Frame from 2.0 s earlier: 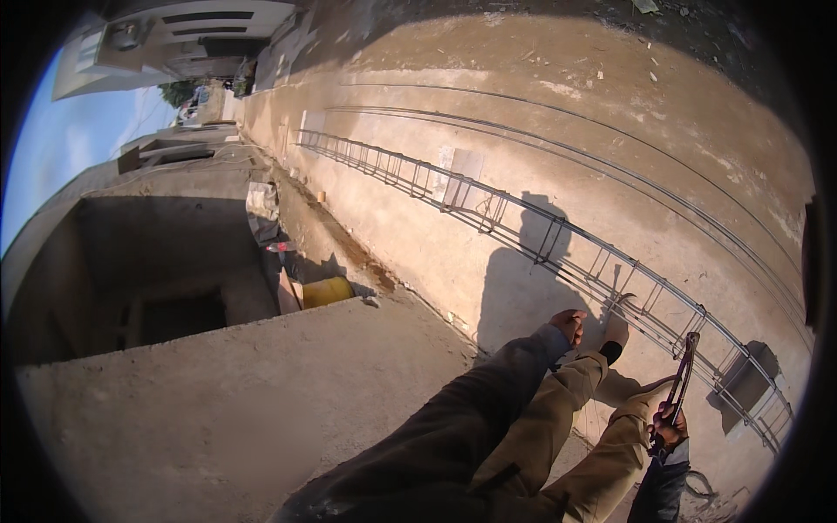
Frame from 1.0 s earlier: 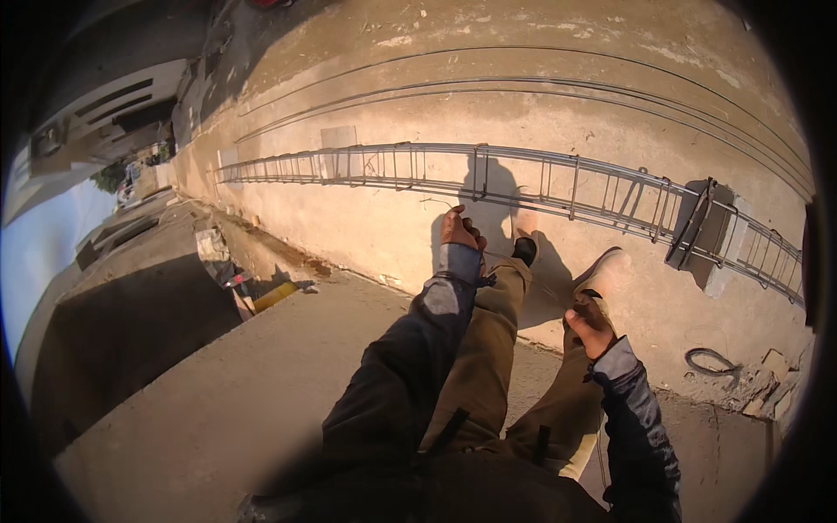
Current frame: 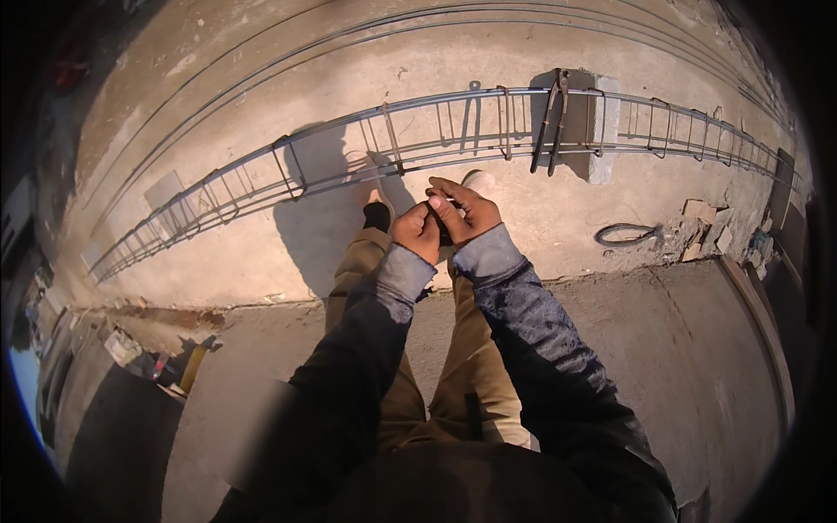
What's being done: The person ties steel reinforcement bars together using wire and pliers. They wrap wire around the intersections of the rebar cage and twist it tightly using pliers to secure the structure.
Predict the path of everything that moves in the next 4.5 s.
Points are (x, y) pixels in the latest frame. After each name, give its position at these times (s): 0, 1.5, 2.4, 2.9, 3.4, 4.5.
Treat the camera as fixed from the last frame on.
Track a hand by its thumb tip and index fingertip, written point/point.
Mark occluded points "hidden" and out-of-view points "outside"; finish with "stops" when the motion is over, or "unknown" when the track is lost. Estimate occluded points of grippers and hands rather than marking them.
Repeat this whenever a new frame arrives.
thin length of tie wire: (429, 204) (402, 109) (393, 134) (389, 115) stops
left hand: (437, 210)/(446, 207) (399, 86)/(388, 93) (385, 145)/(382, 146) (374, 113)/(368, 117) (384, 114)/(383, 115) (384, 127)/(387, 116)
right hand: (439, 203)/(442, 182) (401, 115)/(402, 119) (396, 128)/(398, 130) (389, 121)/(402, 129) (389, 121)/(398, 131) (395, 107)/(401, 116)

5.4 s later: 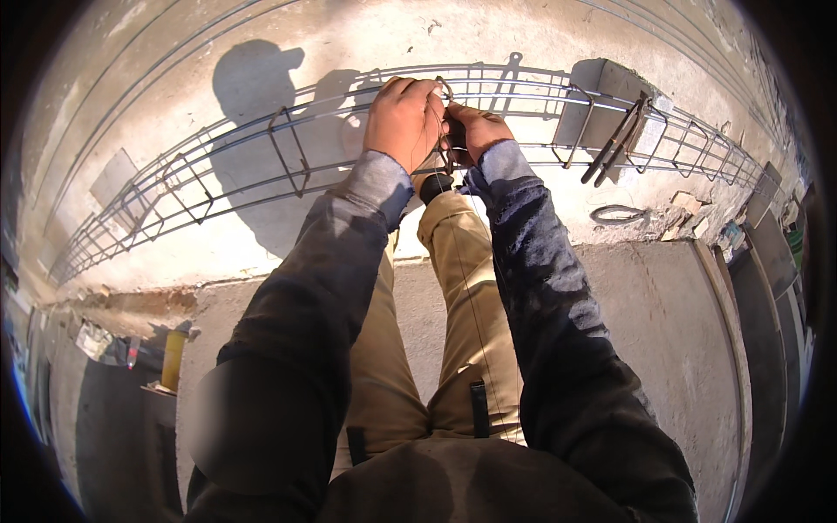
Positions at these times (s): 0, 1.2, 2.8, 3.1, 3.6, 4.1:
long-handled steel pliers: (617, 137) (617, 137) (627, 125) (540, 163) (504, 163) (499, 161)
thin length of tie wire: (441, 124) (404, 167) (445, 186) (441, 192) (449, 116) (447, 126)
left hand: (439, 90)/(435, 83) (367, 199)/(362, 217) (438, 94)/(449, 102) (436, 102)/(450, 107) (448, 114)/(456, 122) (472, 159)/(467, 164)
right hand: (455, 101)/(444, 115) (465, 95)/(463, 110) (602, 146)/(611, 143) (544, 210)/(542, 174) (521, 202)/(513, 169) (512, 198)/(512, 159)

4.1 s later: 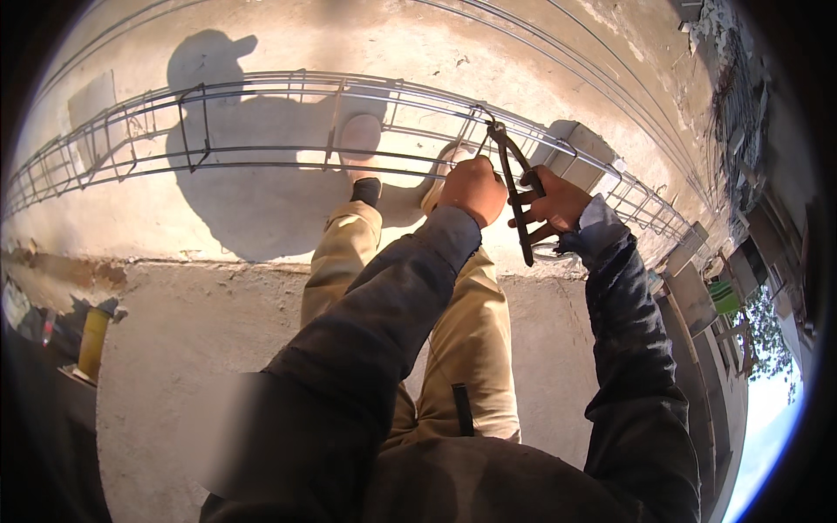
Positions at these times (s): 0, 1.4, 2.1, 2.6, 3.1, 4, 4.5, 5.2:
long-handled steel pliers: (514, 183) (524, 176) (534, 164) (531, 174) (526, 180) (494, 233) (547, 309) (579, 174)
thin length of tie wire: (481, 146) (568, 296) (572, 268) (571, 288) (553, 288) (519, 289) (509, 319) (567, 234)
left hand: (496, 177)/(487, 180) (525, 126)/(527, 143) (521, 122)/(532, 137) (535, 133)/(540, 145) (531, 126)/(530, 144) (507, 219)/(520, 198) (464, 289)/(463, 213) (523, 143)/(530, 119)
right hand: (525, 211)/(522, 184) (520, 211)/(529, 188) (566, 207)/(561, 202) (551, 214)/(540, 212) (556, 198)/(526, 204) (523, 290)/(502, 272) (514, 328)/(509, 296) (566, 253)/(564, 244)

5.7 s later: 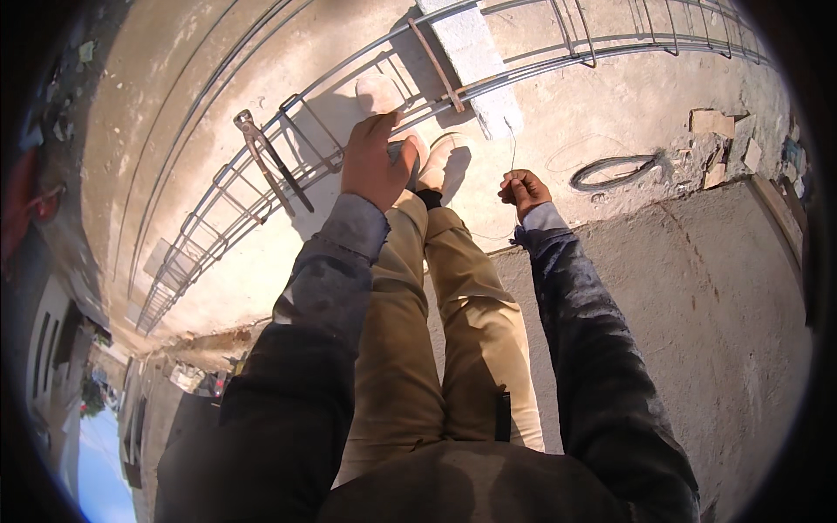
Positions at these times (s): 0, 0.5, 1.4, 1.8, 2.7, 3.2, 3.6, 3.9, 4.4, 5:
thin length of tie wire: (511, 157) (489, 143) (461, 119) (459, 122) (452, 126) (451, 111) (455, 114) (447, 121) stops
left hand: (405, 137)/(386, 109) (459, 108)/(439, 107) (466, 111)/(431, 111) (465, 110)/(433, 112) (454, 100)/(441, 91) (448, 108)/(438, 118) (455, 121)/(446, 126) (443, 139)/(431, 144) (437, 136)/(431, 135) (431, 106)/(418, 125)
right hand: (514, 179)/(505, 169) (496, 158)/(484, 142) (463, 108)/(450, 100) (464, 109)/(447, 95) (447, 106)/(444, 96) (442, 108)/(439, 99) (447, 105)/(441, 106) (446, 115)/(448, 120) (446, 121)/(460, 131) (447, 118)/(454, 120)

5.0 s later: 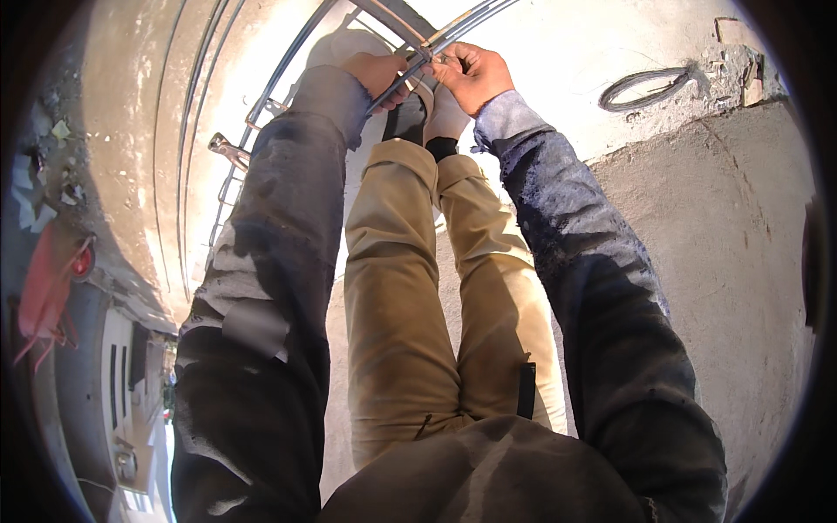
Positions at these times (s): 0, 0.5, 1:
left hand: (407, 59)/(400, 83) (429, 57)/(430, 74) (418, 39)/(425, 52)

